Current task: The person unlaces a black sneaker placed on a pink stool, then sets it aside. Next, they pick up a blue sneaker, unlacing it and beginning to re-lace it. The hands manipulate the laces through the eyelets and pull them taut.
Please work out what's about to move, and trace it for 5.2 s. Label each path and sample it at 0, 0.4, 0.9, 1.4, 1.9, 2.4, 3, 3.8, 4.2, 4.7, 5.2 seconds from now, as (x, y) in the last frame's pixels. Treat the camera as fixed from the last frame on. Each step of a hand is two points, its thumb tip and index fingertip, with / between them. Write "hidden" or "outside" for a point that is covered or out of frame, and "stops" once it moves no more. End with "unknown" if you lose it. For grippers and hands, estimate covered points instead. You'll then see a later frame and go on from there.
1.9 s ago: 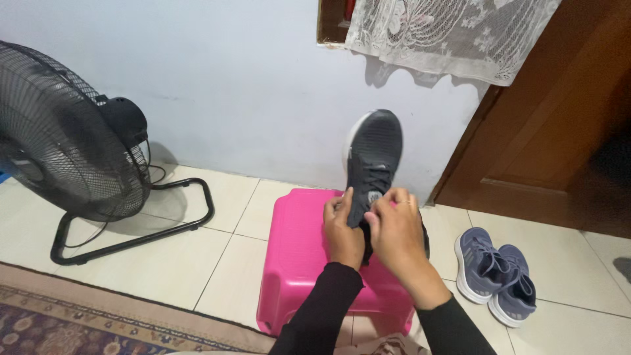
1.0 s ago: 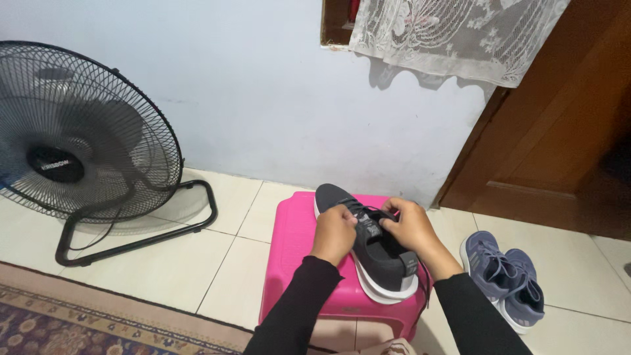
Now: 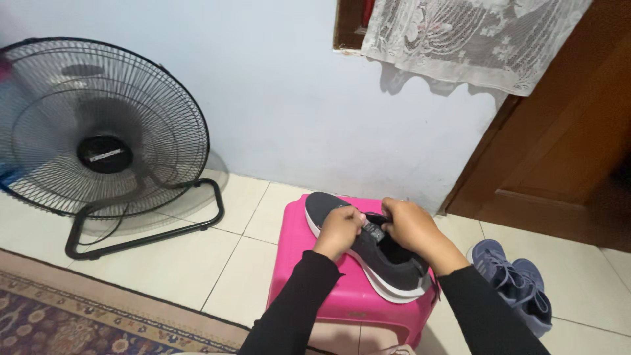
black shoelace: (365, 216) (361, 209) (361, 215) (353, 216) (335, 206) (355, 216) (277, 232) (349, 243) (355, 240) (339, 235) (358, 244)
left hand: (365, 214)/(364, 225) (353, 214)/(357, 217) (340, 205)/(346, 209) (334, 215)/(341, 218) (314, 220)/(320, 202) (357, 238)/(350, 241) (226, 212)/(231, 221) (350, 219)/(349, 219) (354, 200)/(354, 200) (308, 204)/(299, 207) (352, 217)/(342, 216)
right hand: (385, 227)/(390, 216) (391, 217)/(386, 209) (385, 223)/(392, 212) (386, 225)/(392, 207) (391, 221)/(391, 202) (368, 248)/(371, 238) (369, 240)/(375, 231) (371, 220)/(363, 216) (363, 228)/(367, 221) (367, 232)/(366, 228) (374, 225)/(373, 220)

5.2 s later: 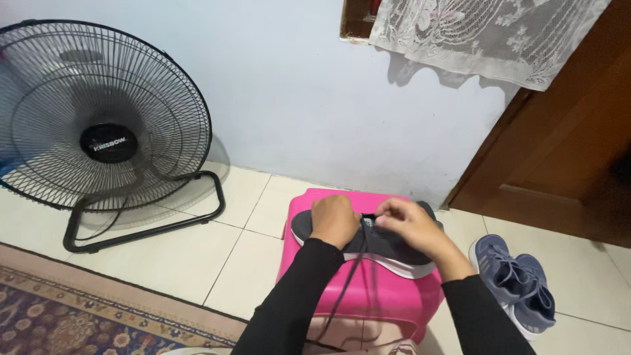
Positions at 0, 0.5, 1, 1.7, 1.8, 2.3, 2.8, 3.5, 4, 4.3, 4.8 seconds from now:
black shoelace: (363, 242) (359, 236) (357, 232) (359, 216) (360, 215) (348, 201) (360, 220) (355, 227) (357, 233) (370, 234) (363, 240)
left hand: (357, 214)/(347, 213) (349, 204)/(351, 209) (325, 188)/(329, 197) (329, 171)/(328, 175) (353, 179)/(343, 170) (309, 173)/(316, 177) (355, 198)/(353, 198) (341, 208)/(342, 203) (357, 224)/(356, 223) (361, 235)/(359, 226) (351, 205)/(346, 227)
right hand: (380, 222)/(379, 217) (369, 241)/(377, 231) (368, 240)/(376, 232) (366, 239)/(375, 230) (367, 240)/(376, 231) (369, 242)/(376, 233) (367, 242)/(375, 234) (368, 240)/(376, 233) (372, 228)/(374, 221) (382, 213)/(382, 212) (368, 243)/(380, 225)

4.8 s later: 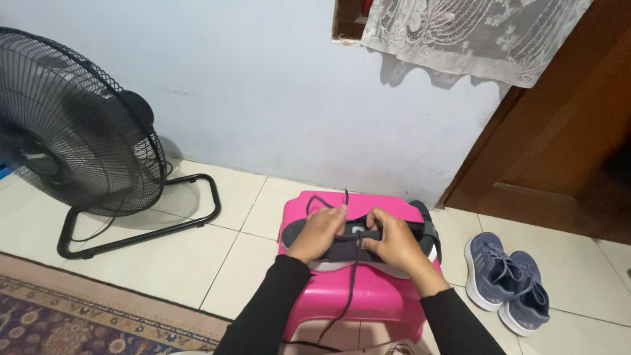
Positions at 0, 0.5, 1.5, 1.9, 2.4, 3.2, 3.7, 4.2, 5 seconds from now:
black shoelace: (356, 242) (360, 241) (331, 233) (345, 229) (334, 221) (328, 223) (344, 240) (335, 214) (348, 229)
left hand: (343, 208)/(339, 229) (352, 244)/(350, 241) (290, 212)/(295, 228) (351, 244)/(341, 235) (358, 243)/(352, 247) (289, 228)/(281, 217) (344, 223)/(333, 219) (328, 205)/(331, 211) (343, 211)/(341, 222)
right hand: (361, 245)/(372, 226) (365, 244)/(357, 231) (362, 241)/(356, 224) (356, 243)/(353, 219) (361, 219)/(368, 218) (355, 230)/(366, 230) (356, 241)/(365, 232) (357, 241)/(361, 228) (357, 242)/(361, 228)

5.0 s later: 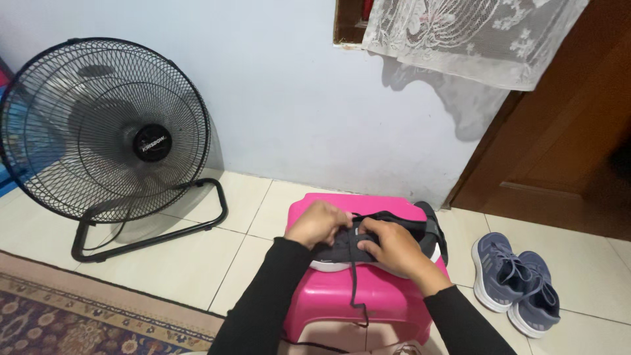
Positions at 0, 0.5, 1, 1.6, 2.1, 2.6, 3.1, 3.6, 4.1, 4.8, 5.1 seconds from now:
black shoelace: (352, 235) (351, 235) (340, 212) (348, 233) (335, 208) (299, 225) (335, 213) (311, 190) (356, 173) (349, 220) (343, 225)
left hand: (346, 216)/(344, 228) (332, 197)/(344, 207) (307, 185)/(322, 193) (329, 212)/(325, 198) (296, 181)/(300, 183) (274, 195)/(260, 188) (329, 226)/(332, 216) (298, 166)/(289, 176) (314, 207)/(312, 202) (335, 231)/(337, 230) (336, 233)/(327, 231)
right hand: (360, 247)/(364, 233) (360, 247)/(362, 232) (362, 247)/(363, 233) (361, 247)/(362, 233) (361, 247)/(364, 233) (361, 247)/(363, 233) (360, 246)/(364, 232) (345, 240)/(350, 227) (402, 161)/(396, 170) (351, 239)/(358, 234) (354, 243)/(363, 235)

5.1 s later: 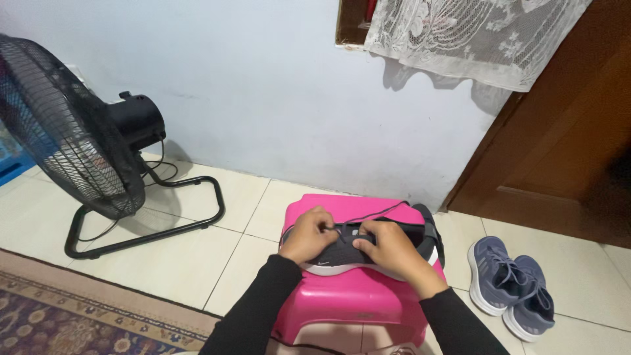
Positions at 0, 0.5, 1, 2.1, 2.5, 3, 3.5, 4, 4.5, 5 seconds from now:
black shoelace: (343, 225) (349, 217) (331, 229) (334, 229) (332, 227) (322, 252) (328, 241) (327, 268) (325, 244) (349, 247)
left hand: (336, 233)/(327, 231) (343, 250)/(339, 243) (307, 216)/(306, 224) (284, 242)/(281, 249) (344, 249)/(329, 243) (364, 293)/(356, 293) (332, 249)/(324, 257) (342, 249)/(343, 256) (320, 238)/(319, 227) (329, 226)/(320, 229)
right hand: (355, 244)/(363, 236) (354, 244)/(363, 237) (357, 244)/(364, 238) (358, 242)/(367, 234) (356, 243)/(366, 237) (359, 243)/(368, 236) (357, 247)/(347, 228) (357, 246)/(344, 237) (358, 247)/(342, 218) (356, 249)/(344, 236)

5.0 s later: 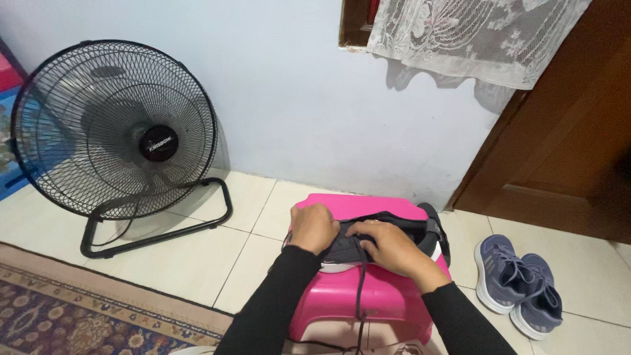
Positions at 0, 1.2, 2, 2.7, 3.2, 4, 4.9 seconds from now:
black shoelace: (355, 245) (354, 248) (345, 247) (333, 220) (364, 243) (293, 202) (324, 211)
left hand: (335, 224)/(326, 227) (338, 216)/(330, 224) (318, 194)/(333, 203) (309, 189)/(306, 190) (337, 217)/(340, 218) (246, 183)/(242, 181) (302, 190)/(307, 196)
right hand: (362, 246)/(350, 234) (361, 247)/(356, 226) (363, 246)/(357, 228) (366, 246)/(359, 226) (367, 243)/(362, 228) (367, 247)/(360, 226) (367, 246)/(355, 218)

